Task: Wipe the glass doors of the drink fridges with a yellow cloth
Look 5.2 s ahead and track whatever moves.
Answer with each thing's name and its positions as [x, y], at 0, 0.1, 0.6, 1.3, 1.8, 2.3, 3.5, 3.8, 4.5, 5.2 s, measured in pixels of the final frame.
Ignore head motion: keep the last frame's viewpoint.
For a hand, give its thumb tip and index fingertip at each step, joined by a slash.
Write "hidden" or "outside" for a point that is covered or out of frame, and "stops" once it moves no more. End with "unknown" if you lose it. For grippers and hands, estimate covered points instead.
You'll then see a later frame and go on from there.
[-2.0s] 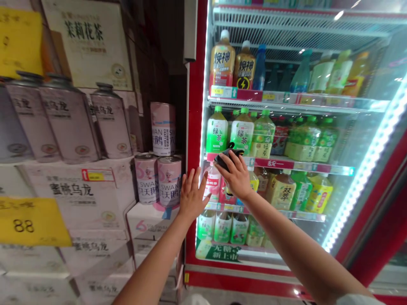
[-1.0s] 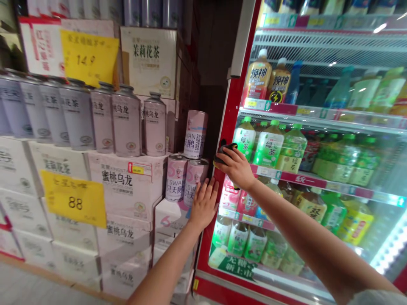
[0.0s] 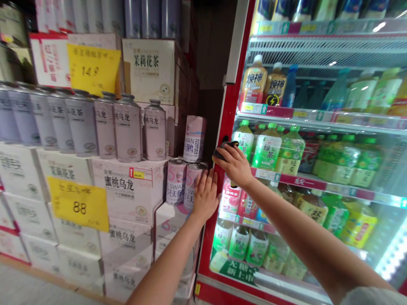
yellow cloth with dark backing: [224, 153] [223, 162] [237, 171] [276, 155] [300, 165] [326, 165] outside outside outside outside
left hand: [219, 193]/[215, 174] [218, 194]/[216, 176] [220, 192]/[217, 171] [248, 185]/[249, 164] [266, 187]/[271, 166] [287, 192]/[298, 171] [338, 202]/[360, 184] [350, 205]/[375, 188] [367, 207]/[400, 191] [356, 202]/[386, 184]
right hand: [218, 163]/[212, 158] [218, 171]/[211, 168] [233, 181]/[223, 174] [270, 167]/[262, 155] [293, 175]/[286, 163] [321, 177]/[313, 163] [406, 203]/[406, 185] outside/[399, 170] outside outside

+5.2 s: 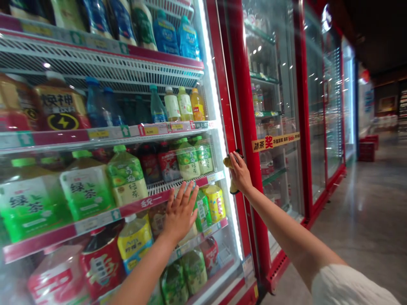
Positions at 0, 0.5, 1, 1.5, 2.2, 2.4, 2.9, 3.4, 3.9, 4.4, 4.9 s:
yellow cloth with dark backing: [234, 165] [227, 166] [211, 171] [176, 184] [139, 181] [100, 188] [47, 210] outside outside outside outside
left hand: [198, 208]/[199, 187] [187, 212]/[186, 189] [169, 221]/[165, 198] [149, 232]/[142, 206] [96, 253]/[69, 229] [81, 264]/[57, 237] [48, 286]/[17, 259] outside outside outside outside
right hand: [231, 167]/[228, 154] [224, 169]/[219, 161] [209, 177]/[200, 170] [176, 192]/[162, 189] [136, 189]/[122, 181] [94, 202]/[78, 190] [37, 229]/[17, 225] outside outside outside outside

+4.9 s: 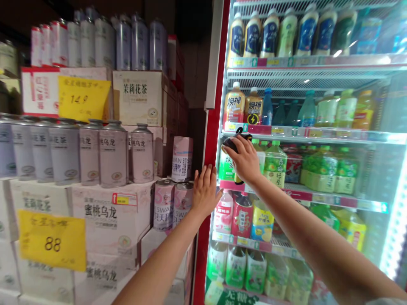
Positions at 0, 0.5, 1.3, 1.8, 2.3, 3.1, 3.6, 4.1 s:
yellow cloth with dark backing: [233, 146] [250, 142] [271, 137] [289, 147] [319, 157] [394, 146] outside outside
left hand: [221, 188]/[214, 168] [232, 185]/[228, 164] [257, 177]/[256, 156] [267, 177]/[270, 156] [284, 179]/[301, 161] [315, 178]/[330, 159] [333, 182]/[352, 164] [349, 185]/[370, 164]
right hand: [229, 154]/[222, 148] [243, 150]/[237, 143] [264, 148]/[255, 141] [283, 157]/[276, 150] [315, 163]/[305, 155] [386, 149]/[381, 137] outside/[405, 135] outside

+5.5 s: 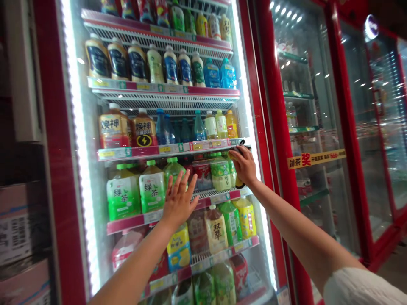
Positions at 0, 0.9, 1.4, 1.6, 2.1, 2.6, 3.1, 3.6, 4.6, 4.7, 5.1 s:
yellow cloth with dark backing: [238, 155] [176, 164] [143, 168] [158, 173] [129, 175] [81, 165] [65, 164] [74, 151] [163, 138] [168, 145] [197, 138]
left hand: [198, 195]/[198, 174] [153, 201]/[147, 178] [133, 209]/[127, 185] [121, 216]/[116, 192] [104, 226]/[93, 200] [88, 230]/[75, 207] [84, 239]/[69, 215] [84, 231]/[73, 207] [127, 173]/[123, 151] [135, 171]/[133, 150] [168, 162]/[167, 143]
right hand: [233, 158]/[227, 152] [171, 174]/[162, 169] [142, 179]/[128, 177] [153, 182]/[142, 180] [123, 184]/[110, 182] [71, 178]/[60, 179] [56, 175]/[46, 174] [69, 161]/[56, 154] [156, 144]/[149, 133] [163, 152]/[155, 142] [192, 143]/[187, 133]

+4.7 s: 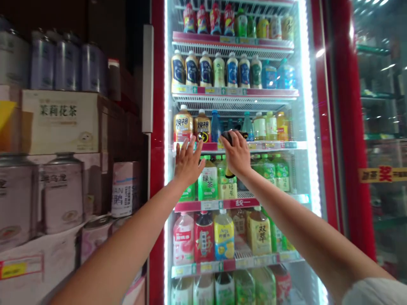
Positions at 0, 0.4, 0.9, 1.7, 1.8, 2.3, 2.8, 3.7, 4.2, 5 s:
yellow cloth with dark backing: [230, 139] [257, 135] [269, 136] [292, 128] [299, 135] [300, 141] [311, 139] [316, 133] [312, 139] [299, 120]
left hand: [203, 158]/[203, 141] [228, 155]/[229, 137] [231, 156]/[231, 137] [257, 155]/[257, 140] [261, 157]/[260, 141] [290, 154]/[297, 141] [294, 147]/[299, 133] [282, 150]/[296, 134] [282, 149]/[288, 137] [271, 151]/[276, 139]
right hand: [226, 144]/[219, 135] [252, 139]/[246, 129] [261, 139]/[256, 129] [288, 133]/[283, 123] [296, 137]/[290, 129] [302, 141]/[294, 130] [307, 150]/[303, 135] [314, 142]/[308, 127] [313, 145]/[303, 132] [294, 131]/[289, 116]

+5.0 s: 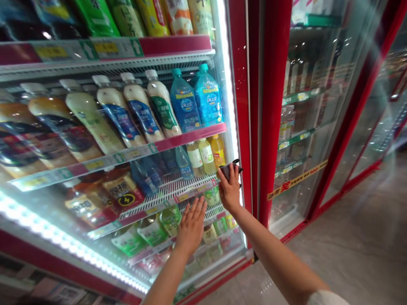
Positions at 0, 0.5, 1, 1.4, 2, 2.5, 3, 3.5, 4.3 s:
yellow cloth with dark backing: [228, 173] [211, 185] [195, 192] [188, 200] [159, 221] [151, 224] [158, 229] [133, 233] [95, 264]
left hand: [202, 221]/[207, 203] [171, 235]/[179, 211] [145, 256]/[155, 225] [109, 274]/[128, 238] [95, 283]/[108, 249] [152, 244]/[153, 230] [155, 236]/[160, 220] [147, 232]/[121, 227] [104, 254]/[68, 267]
right hand: [224, 183]/[218, 171] [210, 197]/[201, 183] [195, 207]/[182, 195] [188, 216]/[171, 202] [156, 234]/[149, 217] unknown

